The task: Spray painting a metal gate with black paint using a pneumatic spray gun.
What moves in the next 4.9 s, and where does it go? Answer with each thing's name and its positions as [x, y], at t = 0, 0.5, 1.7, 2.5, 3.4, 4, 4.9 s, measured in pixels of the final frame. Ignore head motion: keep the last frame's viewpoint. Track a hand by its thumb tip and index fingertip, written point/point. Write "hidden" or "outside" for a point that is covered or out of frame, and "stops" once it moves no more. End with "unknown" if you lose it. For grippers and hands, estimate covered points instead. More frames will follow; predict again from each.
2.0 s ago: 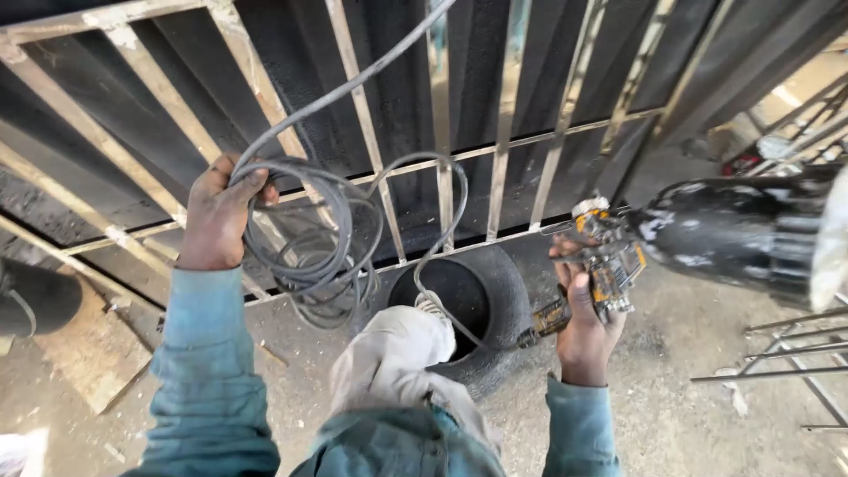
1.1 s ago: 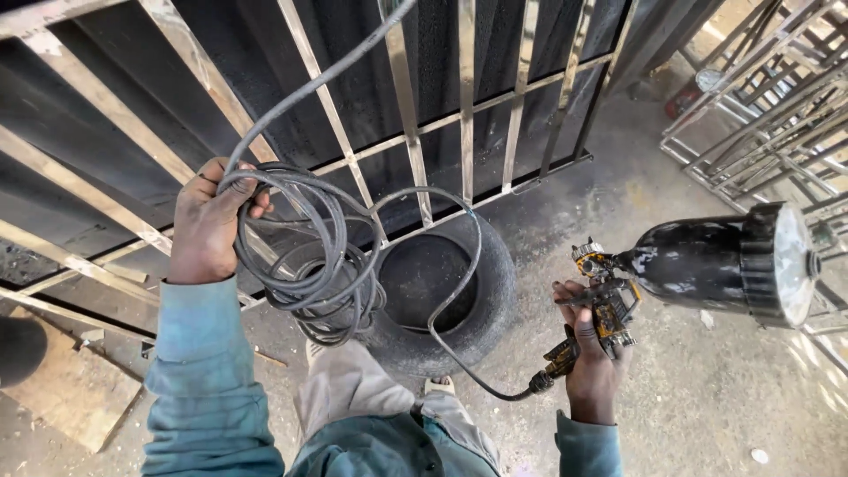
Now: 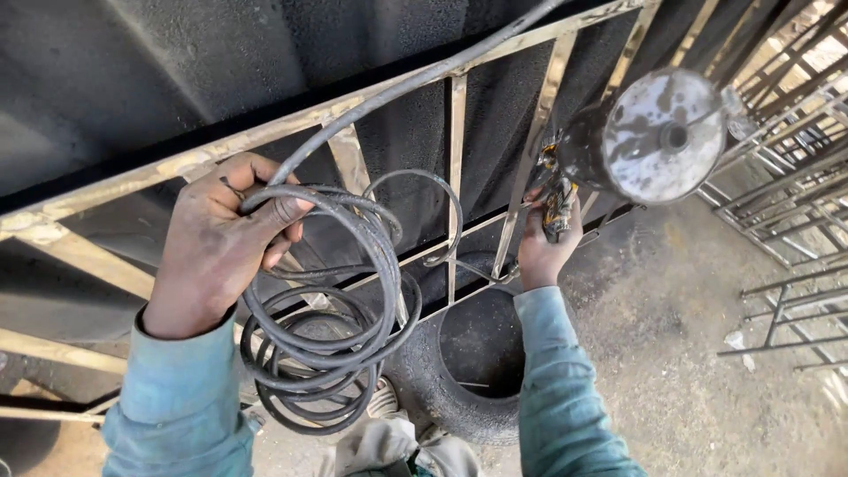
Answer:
spray gun with black paint cup: [590, 170] [553, 217] [557, 212] [619, 154] [600, 220] [540, 277] [539, 279]
coiled grey air hose: [325, 298] [353, 299] [369, 274] [404, 264] [403, 294] [403, 296] [392, 326]
left hand: [310, 198]/[296, 200] [336, 234]/[331, 231] [345, 229]/[344, 218] [386, 223]/[389, 219] [380, 262]/[383, 252] [390, 271]/[395, 260] [384, 281]/[384, 280]
right hand: [539, 206]/[537, 199] [509, 243]/[519, 227] [509, 229]/[512, 221] [576, 185]/[577, 171] [555, 248]/[557, 242] [501, 295]/[504, 287] [511, 306]/[515, 293]

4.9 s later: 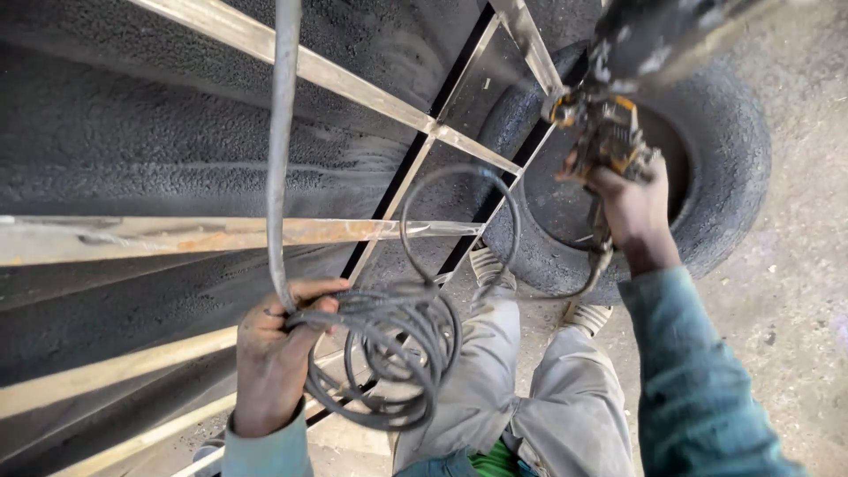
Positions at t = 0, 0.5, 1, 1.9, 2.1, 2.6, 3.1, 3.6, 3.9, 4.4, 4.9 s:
spray gun with black paint cup: [616, 93] [615, 109] [679, 21] outside outside outside outside outside outside outside [716, 30]
coiled grey air hose: [384, 355] [416, 369] [422, 326] [510, 279] [537, 246] [539, 262] [553, 262] [576, 263] [565, 266] [552, 263] [585, 215]
left hand: [331, 306]/[341, 290] [369, 320]/[369, 303] [382, 282]/[382, 266] [458, 256]/[457, 242] [480, 225]/[483, 215] [485, 235]/[483, 225] [502, 236]/[501, 224] [522, 237]/[520, 228] [511, 243]/[510, 233] [514, 247]/[505, 234] [555, 202]/[543, 190]
right hand: [583, 172]/[579, 146] [589, 190]/[579, 177] [628, 123]/[633, 96] [690, 28]/[689, 22] [715, 6]/outside outside [737, 21]/[718, 1] outside outside [705, 65]/[706, 50] [677, 85]/[677, 81]

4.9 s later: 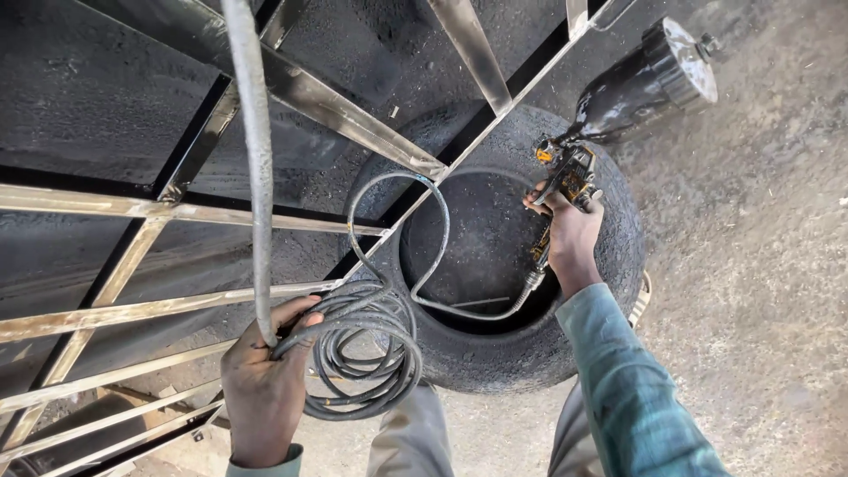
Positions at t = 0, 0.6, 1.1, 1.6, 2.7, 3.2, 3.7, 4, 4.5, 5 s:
spray gun with black paint cup: [587, 139] [608, 81] [592, 114] [601, 129] [611, 110] [608, 128] [590, 144] [597, 152] [581, 160] [464, 198]
coiled grey air hose: [355, 347] [340, 352] [347, 354] [359, 358] [361, 358] [367, 360] [367, 362] [359, 361] [319, 358] [314, 385]
left hand: [319, 325]/[312, 303] [294, 331]/[289, 310] [301, 333]/[296, 314] [315, 336]/[313, 317] [318, 337]/[316, 318] [326, 339]/[323, 317] [322, 342]/[319, 321] [317, 340]/[313, 321] [277, 341]/[266, 324] [284, 355]/[276, 336]
right hand: [540, 188]/[540, 183] [545, 165]/[540, 141] [531, 179]/[532, 158] [548, 182]/[550, 175] [566, 174]/[563, 162] [559, 187]/[564, 185] [545, 195]/[545, 184] [548, 203]/[551, 194] [532, 221]/[526, 205] [507, 247]/[510, 193]

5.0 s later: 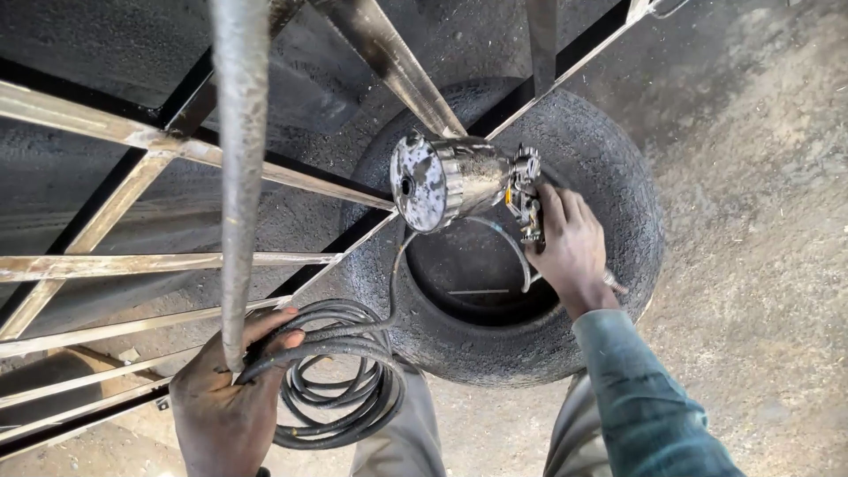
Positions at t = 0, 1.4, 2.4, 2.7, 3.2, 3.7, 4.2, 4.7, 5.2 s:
spray gun with black paint cup: [493, 183] [501, 166] [502, 162] [577, 186] [556, 198] [549, 225] [547, 196] [548, 185] [551, 212]
coiled grey air hose: [331, 374] [345, 373] [303, 382] [278, 372] [264, 375] [295, 382] [269, 407] [246, 404] [290, 398]
left hand: [300, 337]/[290, 315] [319, 341]/[310, 319] [262, 349]/[252, 332] [243, 341]/[230, 324] [220, 343]/[204, 321] [264, 353]/[249, 334] [231, 374]/[219, 355] [199, 372]/[184, 350] [252, 368]/[240, 346]
right hand: [531, 241]/[545, 183] [537, 226]/[548, 180] [498, 232]/[499, 215] [501, 252]/[506, 236] [495, 267]/[494, 232] [508, 263]/[509, 249] [487, 260]/[490, 232] [477, 253]/[483, 217] [504, 253]/[505, 240]

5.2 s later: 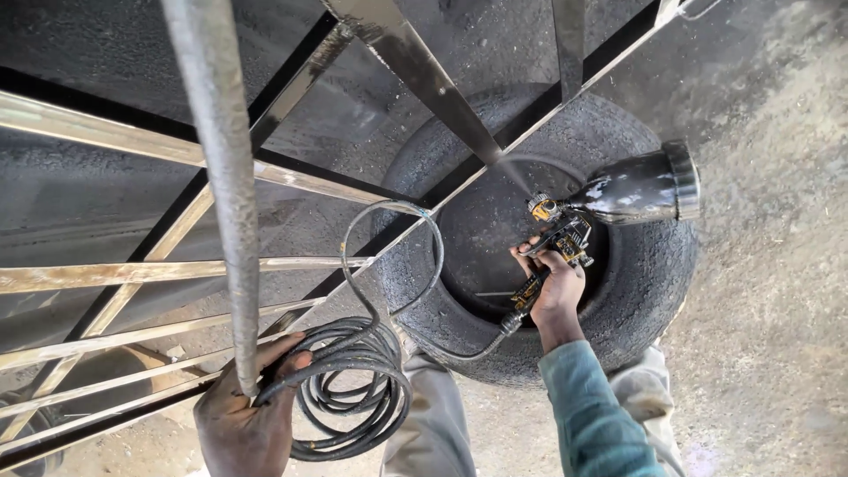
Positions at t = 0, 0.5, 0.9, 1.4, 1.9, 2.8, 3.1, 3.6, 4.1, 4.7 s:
spray gun with black paint cup: [583, 212] [593, 184] [626, 135] [594, 204] [584, 211] [596, 198] [556, 229] [581, 218] [513, 248] [513, 251]
coiled grey air hose: [342, 387] [345, 382] [332, 381] [337, 383] [322, 388] [362, 379] [365, 377] [366, 367] [360, 371] [369, 368]
left hand: [308, 358]/[296, 339] [311, 355]/[300, 334] [293, 356]/[283, 336] [301, 355]/[292, 334] [283, 357]/[273, 337] [332, 351]/[329, 337] [336, 347]/[330, 331] [342, 342]/[334, 322] [333, 338]/[326, 320] [343, 336]/[335, 315]
right hand: [535, 253]/[536, 240] [540, 239]/[542, 224] [568, 231]/[560, 187] [547, 250]/[550, 243] [525, 270]/[525, 239] [554, 241]/[567, 237] [528, 277]/[524, 270] [543, 262]/[541, 256] [494, 300]/[510, 293] [487, 300]/[484, 295]

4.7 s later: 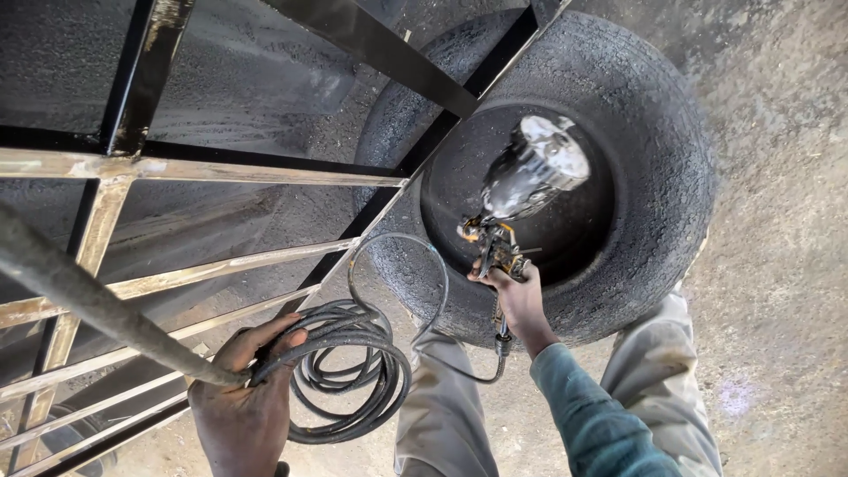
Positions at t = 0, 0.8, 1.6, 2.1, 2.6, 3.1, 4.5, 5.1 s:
spray gun with black paint cup: [504, 212] [620, 121] [571, 161] [677, 79] [606, 134] [673, 78] outside outside
coiled grey air hose: [339, 370] [367, 356] [378, 349] [398, 343] [410, 338] [428, 331] [530, 275] [576, 274]
left hand: [305, 339]/[295, 317] [332, 328]/[322, 307] [346, 321]/[339, 303] [362, 313]/[358, 295] [378, 304]/[375, 292] [397, 299]/[394, 283] [487, 254]/[476, 231] [541, 246]/[528, 233]
right hand: [481, 269]/[477, 265] [570, 174]/[567, 169] [537, 217]/[529, 211] [624, 135]/[619, 126] [571, 196]/[568, 187] [622, 140]/[618, 131] [751, 39]/[750, 29] [732, 74]/[725, 62]

